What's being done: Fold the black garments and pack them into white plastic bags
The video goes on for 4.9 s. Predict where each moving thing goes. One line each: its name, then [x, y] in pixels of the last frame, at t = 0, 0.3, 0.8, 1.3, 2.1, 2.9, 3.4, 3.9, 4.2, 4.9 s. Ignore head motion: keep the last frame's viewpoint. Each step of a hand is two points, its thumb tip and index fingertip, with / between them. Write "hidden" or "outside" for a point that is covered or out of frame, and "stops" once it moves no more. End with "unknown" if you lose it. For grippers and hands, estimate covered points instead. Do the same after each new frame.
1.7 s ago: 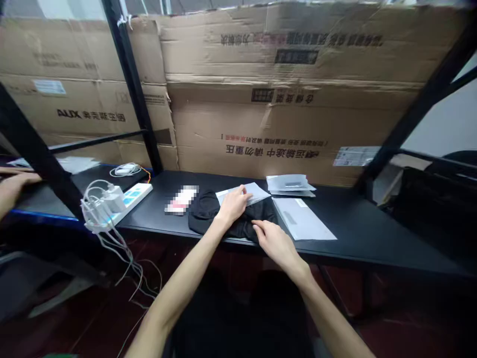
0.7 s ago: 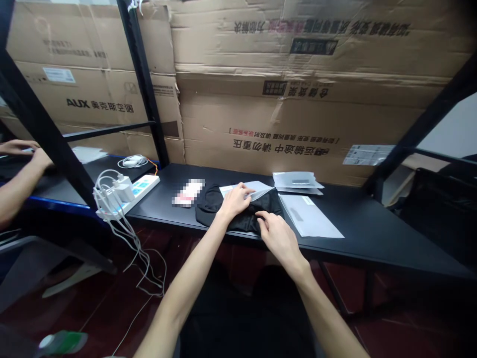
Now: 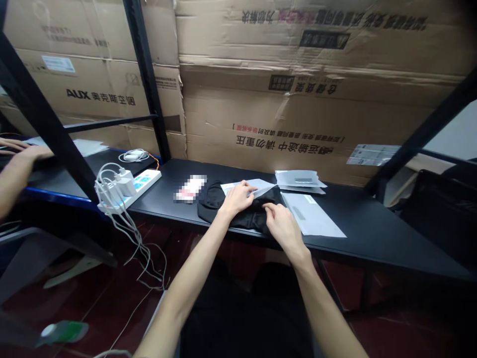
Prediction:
small folded black garment: [263, 204] [264, 204] [265, 194] [266, 192] [266, 195] [255, 201] [258, 202] [261, 199] [259, 201] [252, 197]
white plastic bag: [251, 189] [251, 189] [246, 186] [244, 183] [241, 188] [246, 184] [245, 183] [247, 182] [246, 185] [250, 188]
left hand: [251, 194]/[258, 190] [254, 195]/[258, 191] [252, 188]/[254, 193] [249, 184]/[252, 183] [244, 194]/[249, 192] [241, 187]/[244, 183] [244, 186]/[247, 184] [250, 189]/[254, 186] [252, 194]/[258, 191] [253, 194]/[258, 192]
right hand: [269, 209]/[263, 206] [268, 214]/[263, 210] [256, 200]/[259, 192] [263, 186]/[268, 183] [266, 196]/[262, 193] [257, 201]/[256, 195] [256, 204]/[254, 198] [259, 194]/[261, 190] [259, 192]/[261, 190] [254, 195]/[256, 190]

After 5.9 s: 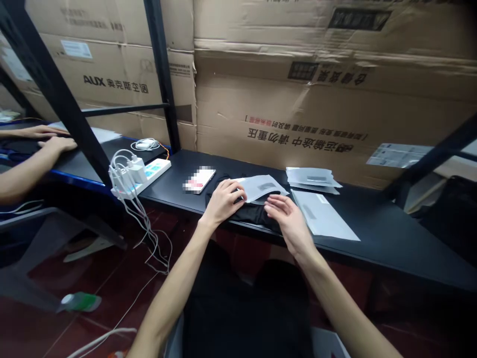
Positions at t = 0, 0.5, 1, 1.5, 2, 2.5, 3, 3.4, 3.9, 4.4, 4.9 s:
white plastic bag: [258, 187] [259, 187] [258, 189] [256, 186] [260, 181] [307, 166] [306, 174] [309, 170] [311, 171] [301, 171] [303, 168]
left hand: [244, 199]/[247, 202] [244, 200]/[244, 203] [241, 199]/[241, 203] [240, 193]/[239, 195] [238, 190]/[242, 184] [239, 197]/[246, 196] stops
right hand: [265, 205]/[270, 198] [253, 200]/[251, 205] [282, 194]/[280, 199] [275, 195]/[269, 181] [280, 187]/[265, 172] [318, 175]/[312, 159] [299, 180]/[307, 169] [319, 176]/[311, 165] [308, 177]/[315, 170] [301, 180]/[306, 170] [317, 174]/[308, 166]

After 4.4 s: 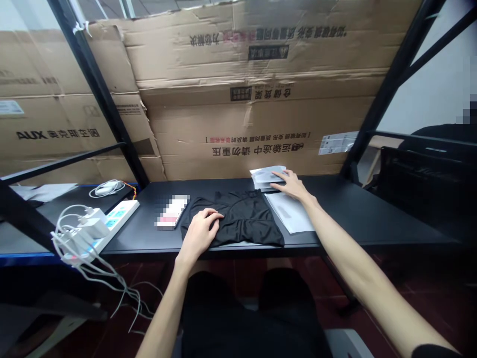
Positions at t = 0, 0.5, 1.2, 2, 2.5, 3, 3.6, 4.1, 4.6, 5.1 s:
left hand: [217, 220]/[224, 218] [217, 220]/[224, 219] [217, 221]/[224, 219] [221, 195]/[224, 191] [216, 195]/[225, 192] [217, 196]/[225, 197] [218, 193]/[221, 191] [217, 206]/[220, 207] [208, 223]/[209, 220] [193, 240]/[192, 241]
right hand: [272, 184]/[273, 173] [282, 175]/[273, 169] [267, 180]/[270, 170] [260, 192]/[261, 189] [258, 193]/[257, 187] [257, 194]/[256, 191] [264, 189]/[261, 188] [267, 208]/[268, 210] [267, 227]/[269, 223] [285, 237]/[285, 240]

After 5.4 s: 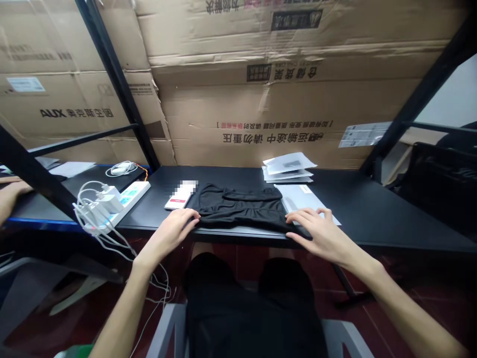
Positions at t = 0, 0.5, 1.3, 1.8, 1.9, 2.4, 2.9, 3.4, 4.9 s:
black boxer briefs: [241, 208] [242, 204] [241, 196] [240, 196] [240, 195] [238, 195] [249, 195] [246, 197] [247, 204]
left hand: [199, 222]/[199, 221] [196, 212]/[196, 213] [208, 184]/[208, 185] [211, 186]/[211, 184] [210, 183]/[211, 181] [223, 176]/[224, 172] [250, 181]/[249, 180] [228, 185]/[220, 189] [249, 208]/[254, 192]
right hand: [291, 229]/[289, 225] [294, 213]/[290, 214] [277, 185]/[278, 189] [220, 202]/[230, 183] [213, 206]/[227, 188] [207, 207]/[221, 193] [243, 209]/[254, 197] [243, 213]/[252, 195] [265, 216]/[257, 213]

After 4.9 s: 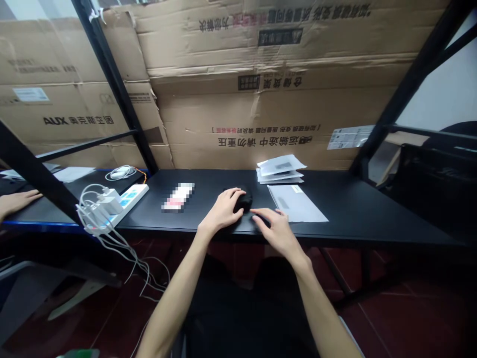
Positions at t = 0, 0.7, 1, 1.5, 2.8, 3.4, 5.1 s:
black boxer briefs: [241, 204] [248, 208] [250, 212] [244, 213] hidden [257, 190] [249, 194]
white plastic bag: [296, 204] [282, 200] [264, 194] [235, 192] [221, 200] [223, 192] [227, 186]
left hand: [242, 207]/[247, 193] [250, 207]/[252, 196] [250, 213]/[253, 201] [238, 199]/[242, 193] [237, 203]/[241, 198] [228, 195]/[235, 191] [234, 193]/[238, 190]
right hand: [256, 215]/[250, 212] [276, 207]/[273, 210] [268, 199]/[265, 201] [247, 191]/[245, 194] unknown

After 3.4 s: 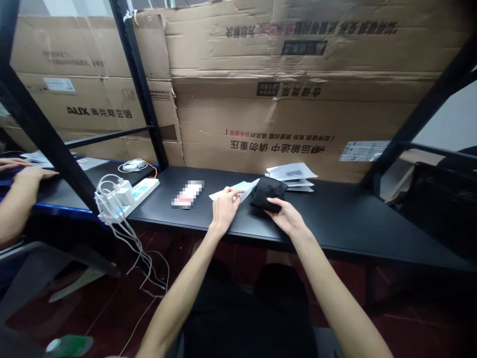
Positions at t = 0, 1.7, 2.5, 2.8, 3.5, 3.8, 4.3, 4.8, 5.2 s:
black boxer briefs: [268, 195] [259, 198] hidden hidden [247, 204] [246, 205] hidden hidden hidden
white plastic bag: [234, 193] [239, 188] [242, 190] [244, 191] [242, 195] [240, 194] [242, 194] [244, 194] [248, 195]
left hand: [238, 197]/[245, 193] [245, 196]/[248, 192] [250, 201]/[255, 199] [252, 201]/[253, 195] [243, 209]/[242, 194] [245, 209]/[244, 193] [237, 202]/[241, 196] [234, 199]/[239, 201] [229, 205]/[233, 202]
right hand: [267, 198]/[271, 194] [258, 198]/[259, 192] unknown

